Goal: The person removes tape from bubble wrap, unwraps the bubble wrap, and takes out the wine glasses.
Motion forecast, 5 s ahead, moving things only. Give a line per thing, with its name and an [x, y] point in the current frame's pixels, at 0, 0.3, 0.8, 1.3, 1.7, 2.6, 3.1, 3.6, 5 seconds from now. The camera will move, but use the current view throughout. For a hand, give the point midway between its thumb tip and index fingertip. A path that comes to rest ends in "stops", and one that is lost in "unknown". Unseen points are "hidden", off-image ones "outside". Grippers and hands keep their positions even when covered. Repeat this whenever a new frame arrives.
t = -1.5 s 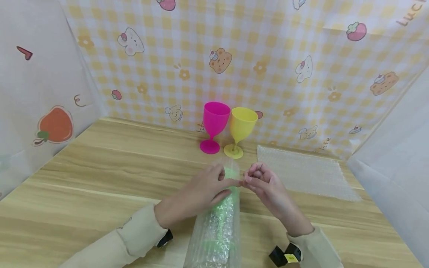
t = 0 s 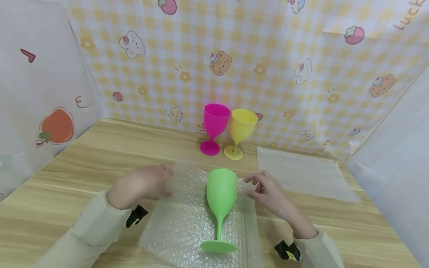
green plastic wine glass: [221, 205] [221, 205] [221, 205] [221, 205] [221, 205] [221, 205] [216, 205] [208, 201] [190, 140]
left hand: [172, 186] [166, 188] [167, 192] [162, 194] [157, 197] [190, 210] [213, 233] [208, 233] [181, 157]
right hand: [244, 187] [250, 188] [255, 185] [248, 200] [246, 208] [248, 212] stops

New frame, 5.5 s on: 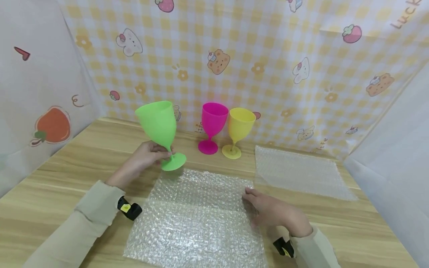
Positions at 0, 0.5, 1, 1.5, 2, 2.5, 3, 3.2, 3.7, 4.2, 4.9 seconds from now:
green plastic wine glass: [163, 134] [160, 143] [167, 139] [167, 138] [172, 137] [175, 129] [182, 126] [185, 125] stops
left hand: [168, 152] [163, 155] [164, 162] [162, 176] [163, 170] [165, 160] [173, 153] [173, 154] [175, 152] [172, 150] [161, 153]

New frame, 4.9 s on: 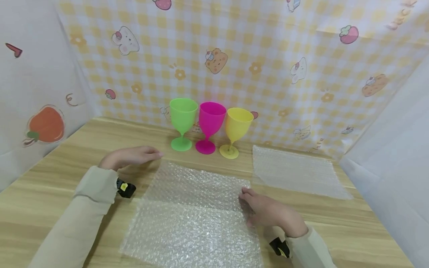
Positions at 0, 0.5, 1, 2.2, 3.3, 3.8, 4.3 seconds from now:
clear bubble wrap sheet: [196, 216] [196, 215] [193, 208] [220, 174] hidden [300, 176] [301, 180]
left hand: [158, 153] [161, 166] [156, 154] [166, 139] [189, 184] stops
right hand: [241, 211] [241, 211] [246, 190] [263, 172] unknown

